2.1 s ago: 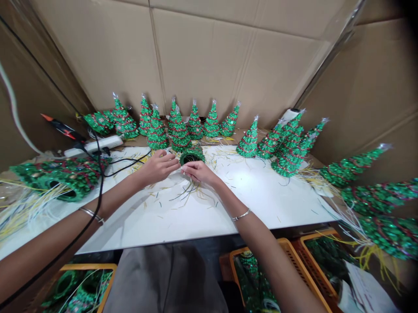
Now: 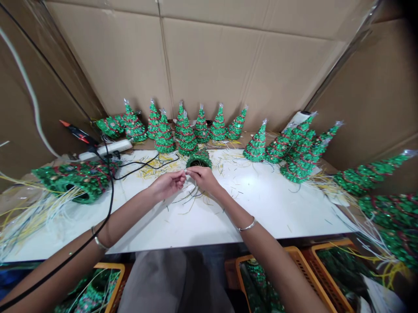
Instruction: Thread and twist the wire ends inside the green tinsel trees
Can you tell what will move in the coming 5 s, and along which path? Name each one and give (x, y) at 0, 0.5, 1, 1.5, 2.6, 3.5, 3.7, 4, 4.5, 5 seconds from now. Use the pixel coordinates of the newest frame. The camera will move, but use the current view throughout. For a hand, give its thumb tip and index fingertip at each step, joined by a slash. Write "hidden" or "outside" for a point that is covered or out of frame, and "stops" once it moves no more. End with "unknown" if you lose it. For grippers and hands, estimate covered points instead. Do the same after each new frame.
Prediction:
bunch of thin yellow and white wires: (190, 186) (189, 183) (185, 184) (186, 183) (186, 183) (184, 183) (185, 183) (186, 184) (187, 178) (182, 179)
left hand: (186, 171)/(184, 177) (180, 170)/(184, 171) (181, 172)/(178, 174) (178, 171)/(179, 166) (174, 168)/(179, 164) (179, 170)/(177, 174) (180, 173)/(177, 177) (182, 176)/(180, 176) (170, 162)/(168, 165) (173, 174)/(178, 172)
right hand: (187, 172)/(183, 175) (188, 168)/(186, 173) (183, 172)/(180, 174) (185, 167)/(184, 174) (184, 168)/(184, 174) (184, 172)/(182, 174) (186, 173)/(181, 174) (186, 174)/(182, 175) (207, 165)/(202, 172) (197, 177)/(191, 179)

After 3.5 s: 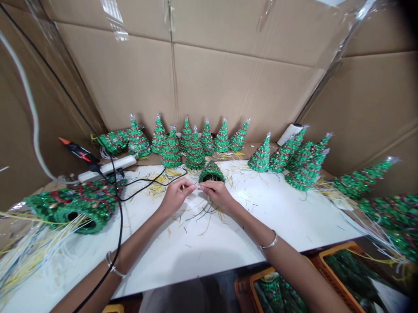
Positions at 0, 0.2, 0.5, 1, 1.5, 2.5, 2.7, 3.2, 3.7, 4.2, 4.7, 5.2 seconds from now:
bunch of thin yellow and white wires: (202, 200) (203, 200) (204, 201) (205, 195) (199, 196) (197, 194) (196, 195) stops
left hand: (197, 186)/(194, 190) (198, 190)/(194, 194) (199, 192)/(197, 193) (184, 178)/(181, 181) (191, 191)/(194, 188) (192, 183)/(193, 182) (192, 183)/(192, 180) (190, 182)/(188, 175) (191, 183)/(190, 180) (191, 183)/(188, 178) stops
right hand: (201, 188)/(197, 190) (204, 189)/(197, 190) (204, 190)/(198, 191) (225, 179)/(220, 187) (213, 192)/(206, 194) (207, 185)/(205, 182) (202, 186)/(199, 186) (200, 188)/(194, 183) (199, 189)/(194, 185) (200, 190)/(194, 188) stops

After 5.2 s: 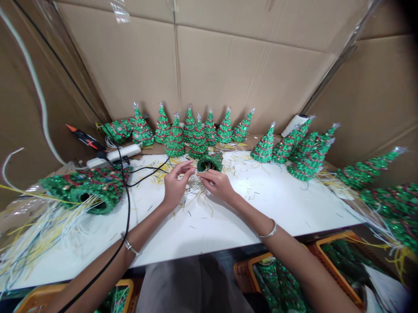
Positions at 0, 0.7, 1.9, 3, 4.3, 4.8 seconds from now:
left hand: (195, 169)/(193, 162) (195, 170)/(192, 160) (195, 170)/(193, 161) (199, 173)/(199, 170) (200, 175)/(199, 177) (199, 173)/(198, 174)

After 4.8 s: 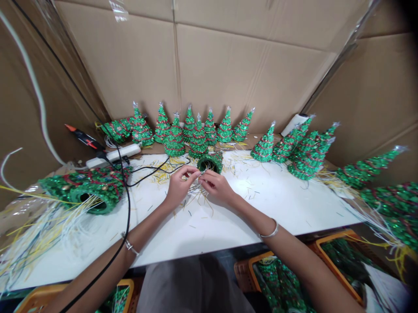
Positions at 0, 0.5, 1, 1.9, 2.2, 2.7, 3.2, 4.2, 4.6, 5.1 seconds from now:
left hand: (199, 173)/(198, 173) (199, 173)/(197, 174) (199, 173)/(198, 174) (201, 175)/(200, 177) (199, 173)/(197, 175) (192, 167)/(189, 169) (193, 167)/(189, 169) (196, 169)/(193, 170) (197, 170)/(194, 170) (199, 172)/(198, 173)
right hand: (201, 181)/(199, 184) (201, 181)/(198, 183) (200, 182)/(198, 184) (200, 182)/(198, 185) (201, 181)/(199, 183) (204, 191)/(196, 194) (201, 183)/(198, 185) (201, 175)/(195, 172) (201, 174)/(195, 172) (198, 175)/(195, 179)

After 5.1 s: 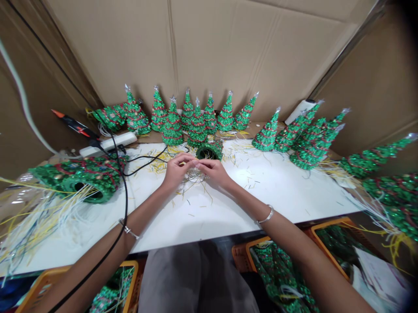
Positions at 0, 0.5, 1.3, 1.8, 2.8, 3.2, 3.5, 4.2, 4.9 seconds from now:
left hand: (198, 161)/(196, 162) (191, 155)/(190, 158) (192, 156)/(192, 159) (193, 156)/(191, 158) (193, 157)/(191, 158) (192, 157)/(191, 158) (193, 157)/(191, 158) (198, 161)/(196, 163) (198, 161)/(196, 162)
right hand: (196, 164)/(193, 168) (206, 179)/(198, 182) (200, 189)/(198, 191) (200, 189)/(196, 190) (194, 189)/(195, 190) (193, 186)/(195, 187) (197, 175)/(196, 178) (200, 165)/(199, 163) (200, 167)/(198, 166)

